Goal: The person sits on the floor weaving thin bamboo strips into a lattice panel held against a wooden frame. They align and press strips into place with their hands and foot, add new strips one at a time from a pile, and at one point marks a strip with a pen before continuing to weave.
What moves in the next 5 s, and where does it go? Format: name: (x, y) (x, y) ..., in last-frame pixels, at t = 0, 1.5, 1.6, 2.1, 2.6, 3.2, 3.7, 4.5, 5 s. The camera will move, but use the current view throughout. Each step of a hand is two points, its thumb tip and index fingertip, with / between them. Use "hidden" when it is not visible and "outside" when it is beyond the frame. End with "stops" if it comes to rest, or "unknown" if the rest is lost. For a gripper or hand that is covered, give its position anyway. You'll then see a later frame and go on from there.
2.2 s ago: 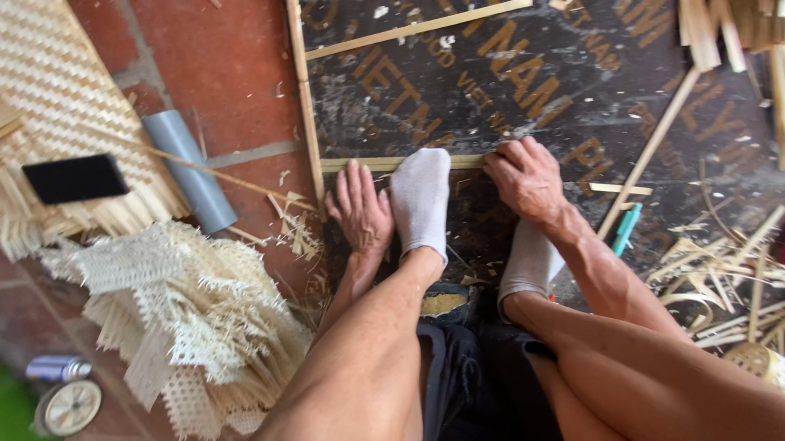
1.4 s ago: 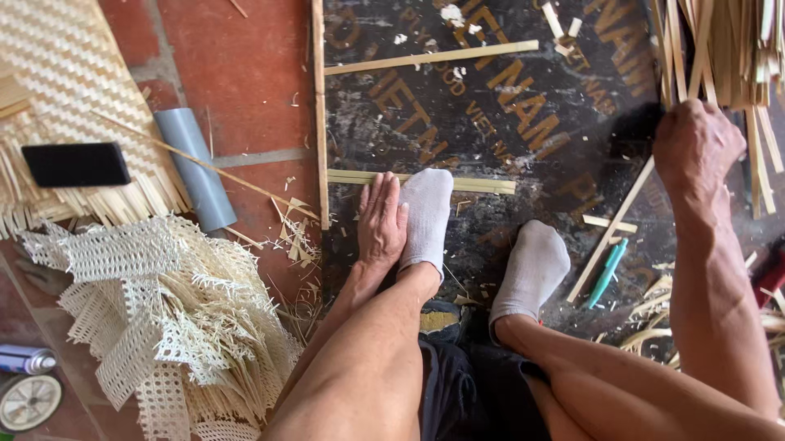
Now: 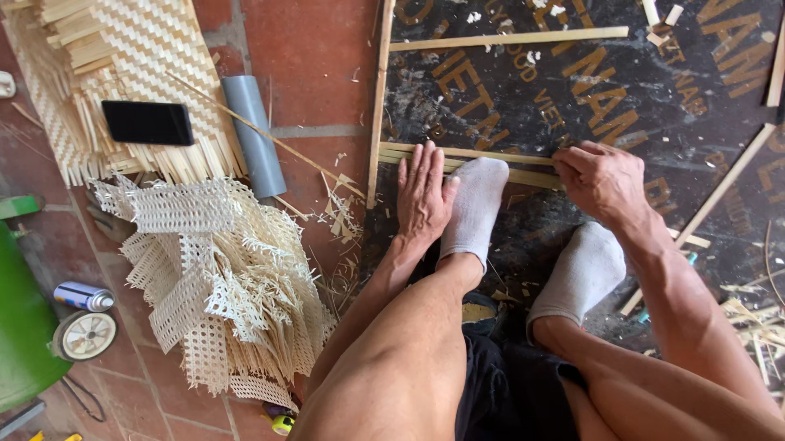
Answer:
thin bamboo strip: hidden (502, 142) (484, 143) (475, 148) (467, 152) (475, 152) (475, 152) hidden hidden
thin bamboo strip: hidden hidden hidden hidden hidden outside (523, 105) (479, 138) (478, 139)
left hand: (455, 180)/(437, 149) (462, 182)/(448, 152) (463, 181)/(446, 149) (454, 178)/(435, 145) (436, 174)/(427, 146) (438, 175)/(429, 150) (454, 174)/(456, 153) (460, 169)/(437, 133) (459, 173)/(434, 136)
right hand: (559, 162)/(557, 157) (592, 154)/(581, 144) (573, 150)/(561, 144) (553, 161)/(547, 153) (532, 198)/(547, 164) (767, 74)/outside (629, 146)/(623, 139) (567, 141)/(561, 140) (583, 141)/(571, 142)

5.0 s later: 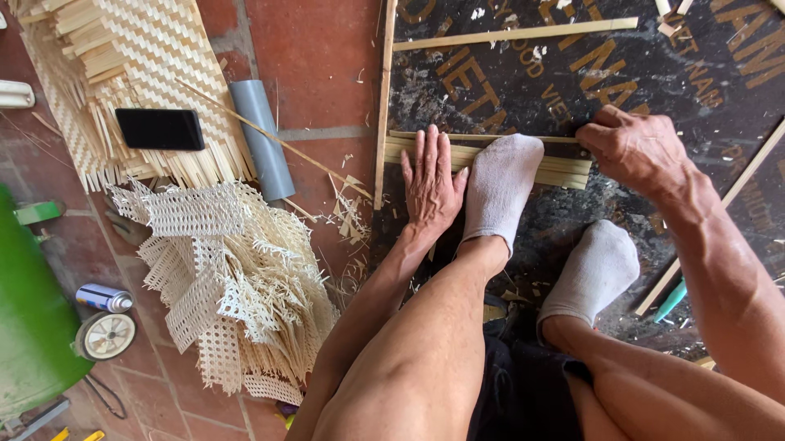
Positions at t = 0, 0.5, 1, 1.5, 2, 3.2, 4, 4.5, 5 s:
thin bamboo strip: hidden hidden hidden outside (646, 62) (478, 136) (486, 137) (486, 137) hidden
thin bamboo strip: hidden hidden hidden hidden hidden hidden outside (558, 87) (489, 122)
right hand: (592, 137)/(580, 138) (570, 145)/(572, 140) (566, 156)/(567, 151) (739, 70)/(716, 89) (711, 101)/(702, 98) (575, 139)/(570, 134) outside (680, 127)/(680, 121) (579, 130)/(571, 119)

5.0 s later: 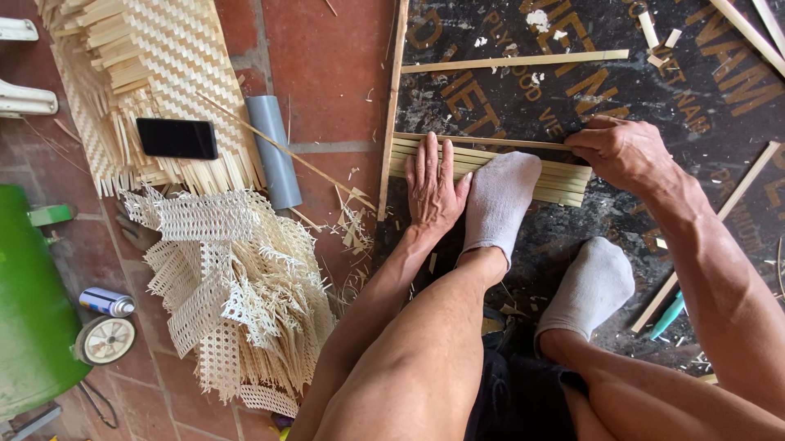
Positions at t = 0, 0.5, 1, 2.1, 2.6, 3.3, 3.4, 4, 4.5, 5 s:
loose pale bamboo strip: (515, 60) (515, 60) (515, 60) (515, 57) (529, 14) stops
thin bamboo strip: hidden hidden hidden outside (568, 101) (494, 130) (492, 131) (480, 141) stops
orange-tinted bamboo strip: (742, 27) (742, 27) (742, 27) (742, 27) (742, 27) (742, 27) (742, 27) (742, 27) outside outside
left hand: (469, 176)/(444, 140) (464, 177)/(434, 141) (461, 173)/(434, 140) (492, 106)/(480, 64) (478, 145)/(453, 110) (478, 160)/(446, 126) (477, 159)/(446, 127) (469, 160)/(434, 131) (464, 161)/(430, 132) (462, 157)/(430, 128)
right hand: (576, 151)/(569, 141) (567, 162)/(566, 156) (532, 222)/(561, 177) outside (675, 124)/(674, 118) (587, 137)/(583, 131) (585, 136)/(583, 132) (567, 154)/(570, 149) outside (759, 62)/(781, 78)

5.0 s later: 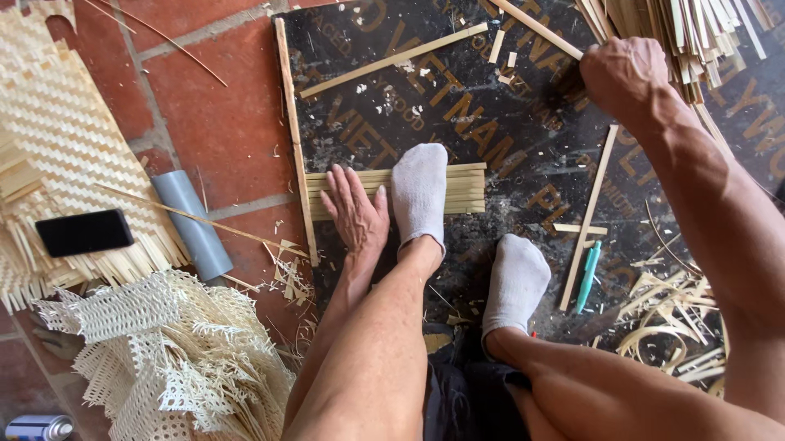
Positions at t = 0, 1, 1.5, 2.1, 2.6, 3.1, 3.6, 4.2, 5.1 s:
orange-tinted bamboo strip: (534, 26) (412, 137) (388, 159) (390, 160) stops
thin bamboo strip: hidden hidden hidden hidden hidden hidden hidden (613, 39) (431, 138)
left hand: (382, 187)/(346, 168) (395, 161)/(388, 153) (395, 183)/(369, 157) (395, 181)/(369, 154) (395, 188)/(370, 160) stops
right hand: (587, 64)/(606, 74) (504, 114)/(496, 114) (484, 141)/(469, 138) (490, 149)/(476, 142) (486, 154)/(474, 144) (478, 148)/(470, 142) (471, 158)/(474, 154) (622, 56)/(632, 54) (516, 121)/(515, 118)

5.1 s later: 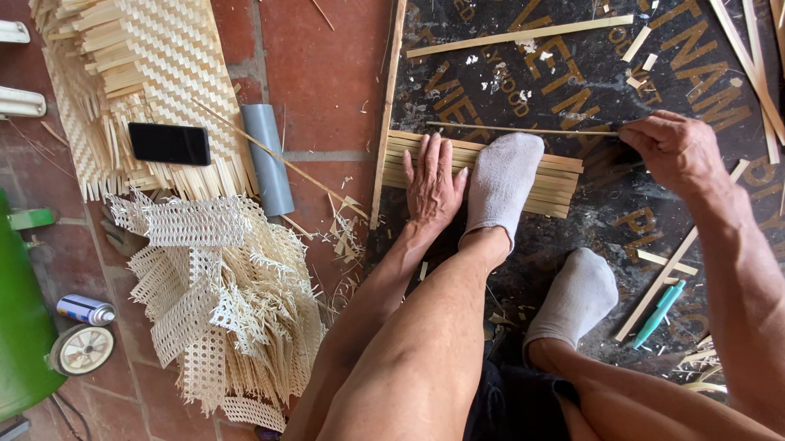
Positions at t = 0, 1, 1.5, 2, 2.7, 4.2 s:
thin bamboo strip: (525, 130) (481, 133) (478, 138) (482, 142) (482, 142) hidden
thin bamboo strip: (754, 55) (754, 55) (754, 55) (763, 49) (596, 36) (478, 136)
left hand: (465, 171)/(445, 141) (467, 164)/(447, 137) (463, 164)/(439, 131) (457, 164)/(434, 132) (467, 161)/(444, 132) (460, 156)/(434, 124)
right hand: (620, 132)/(621, 129) (569, 133)/(573, 135) (559, 146)/(564, 142) (764, 75)/(743, 87) (685, 108)/(685, 103) (747, 129)/(750, 149)

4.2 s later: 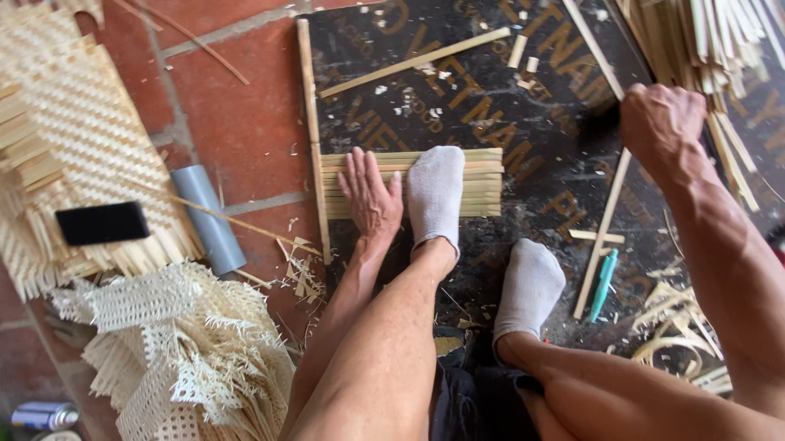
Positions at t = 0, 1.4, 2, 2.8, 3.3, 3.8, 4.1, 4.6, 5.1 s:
thin bamboo strip: (592, 47) (404, 147) (411, 149) (406, 149) (406, 149) hidden hidden hidden hidden
thin bamboo strip: hidden hidden hidden (665, 17) (656, 21) (480, 106) (417, 135) (406, 143) (405, 146)
right hand: (634, 105)/(641, 121) (480, 141)/(472, 135) (469, 197)/(485, 153) (648, 92)/(667, 94) (695, 97)/(688, 103) (567, 120)/(562, 110) (498, 124)/(490, 121) (470, 140)/(464, 131) (644, 56)/(665, 63)

